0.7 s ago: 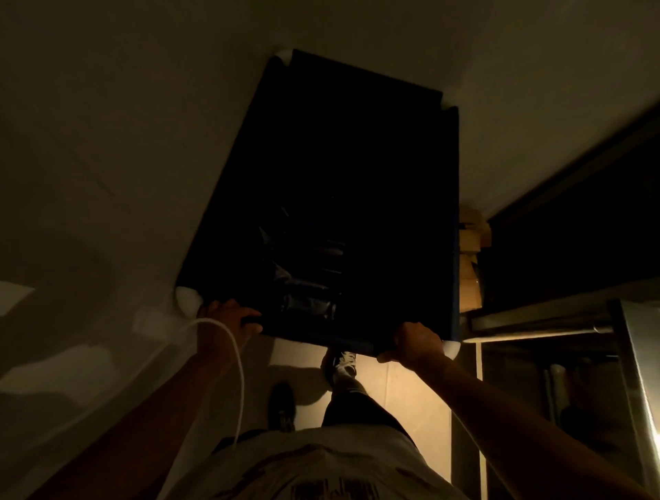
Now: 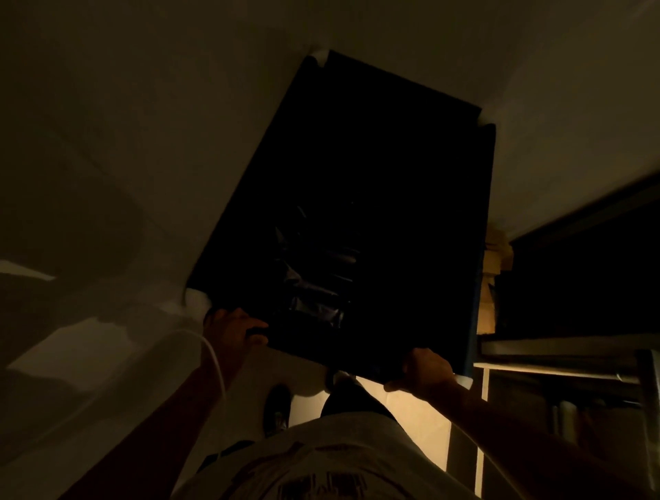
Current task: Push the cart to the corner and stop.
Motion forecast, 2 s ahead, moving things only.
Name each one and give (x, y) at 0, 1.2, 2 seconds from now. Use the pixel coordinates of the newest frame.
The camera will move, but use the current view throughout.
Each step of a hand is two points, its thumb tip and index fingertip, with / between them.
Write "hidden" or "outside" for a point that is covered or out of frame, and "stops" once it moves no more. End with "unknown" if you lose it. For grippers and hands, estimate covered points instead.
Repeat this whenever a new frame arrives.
dark fabric laundry cart: (356, 214) (354, 224) (364, 310)
left hand: (268, 335)/(266, 328) (266, 339)/(264, 329) (281, 388)/(273, 355)
right hand: (385, 384)/(393, 351) (384, 388)/(399, 365) (424, 458)/(445, 423)

